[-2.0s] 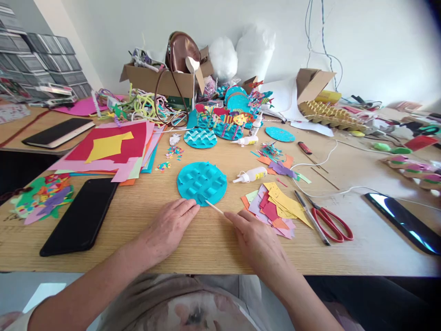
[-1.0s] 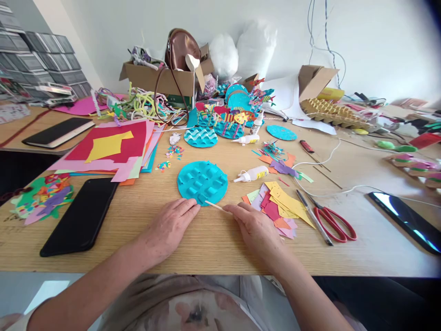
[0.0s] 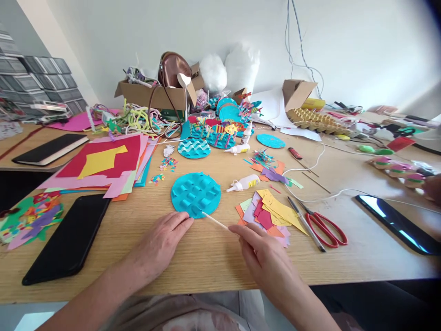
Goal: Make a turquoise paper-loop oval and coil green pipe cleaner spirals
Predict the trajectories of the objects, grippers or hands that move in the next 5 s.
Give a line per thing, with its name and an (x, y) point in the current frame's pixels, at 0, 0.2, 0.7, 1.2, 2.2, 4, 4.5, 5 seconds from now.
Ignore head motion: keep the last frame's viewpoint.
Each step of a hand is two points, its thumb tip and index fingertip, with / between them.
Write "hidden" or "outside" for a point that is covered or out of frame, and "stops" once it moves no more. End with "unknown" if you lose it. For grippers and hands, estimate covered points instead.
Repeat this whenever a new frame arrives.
thin wooden stick: (226, 228) (235, 225) (234, 226) (221, 191) (228, 211) (247, 171) (247, 171) hidden
left hand: (175, 229)/(193, 221) (170, 225)/(189, 219) (175, 181)/(184, 170) (160, 203)/(173, 194) (179, 241)/(199, 233) unknown
right hand: (243, 237)/(226, 231) (244, 235)/(233, 231) (229, 220)/(227, 219) (224, 199)/(221, 195) (236, 219)/(227, 213) (253, 152)/(247, 151) (245, 151)/(237, 148) (238, 155)/(231, 151)

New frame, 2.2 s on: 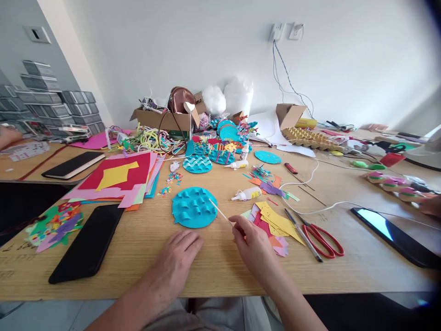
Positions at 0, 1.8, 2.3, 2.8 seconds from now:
thin wooden stick: (229, 222) (247, 185) (247, 185) hidden
right hand: (237, 227)/(228, 223) (252, 168)/(246, 167) (244, 167)/(237, 164) (236, 170)/(231, 167)

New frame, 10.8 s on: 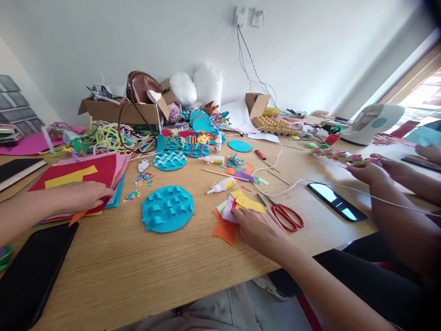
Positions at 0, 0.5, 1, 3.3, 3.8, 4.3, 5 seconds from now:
pile of small colored paper scraps: (236, 211) (246, 208) (235, 215) (232, 194) stops
right hand: (244, 223)/(237, 223) (261, 201)/(251, 200) (231, 214)/(225, 213) (160, 238)/(156, 245) (126, 196)/(121, 202) (94, 193)/(96, 186) (94, 190)/(97, 184)

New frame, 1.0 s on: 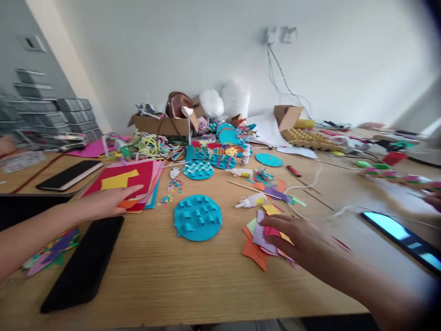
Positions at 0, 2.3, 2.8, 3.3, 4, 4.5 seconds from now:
pile of small colored paper scraps: (267, 235) (264, 211) (264, 211) (264, 211) (264, 211) hidden
right hand: (266, 234)/(257, 231) (193, 246)/(189, 252) (164, 200)/(159, 206) (135, 193)/(136, 187) (135, 191)/(137, 186) (140, 173)/(133, 167)

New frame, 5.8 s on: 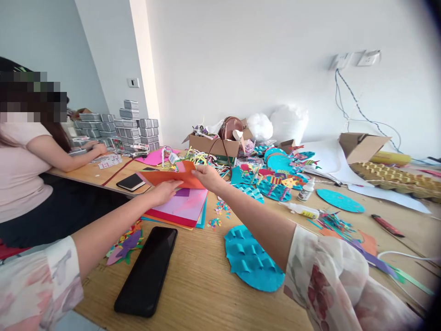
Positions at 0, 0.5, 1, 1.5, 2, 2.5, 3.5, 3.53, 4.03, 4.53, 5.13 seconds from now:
stack of large colored paper sheets: (176, 188) (173, 183) (174, 180) (178, 176) (177, 180) (176, 178) (178, 188) (177, 189) (172, 190) (175, 192) (181, 194)
right hand: (192, 171)/(194, 180) (189, 167)/(185, 172) (192, 161)/(193, 169) (196, 156)/(190, 158) (196, 161)/(200, 167) (198, 160)/(203, 165) (191, 173)/(193, 181) (191, 175)/(192, 182) (196, 196)/(190, 196) (230, 206)/(225, 208) (213, 233)/(207, 229)

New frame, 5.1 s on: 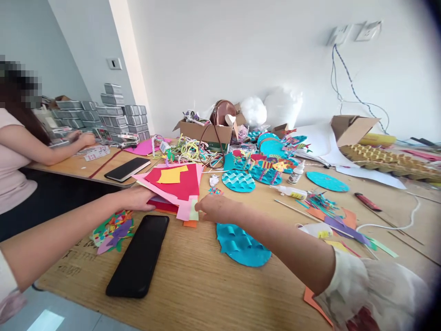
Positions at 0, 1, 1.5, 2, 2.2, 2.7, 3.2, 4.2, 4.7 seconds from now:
right hand: (204, 218)/(199, 215) (181, 204)/(182, 199) (194, 194)/(194, 189) (190, 198)/(189, 191) (185, 208)/(184, 199) (181, 206)/(183, 204) (184, 182)/(181, 183) (192, 185)/(191, 185) (189, 210)/(187, 207)

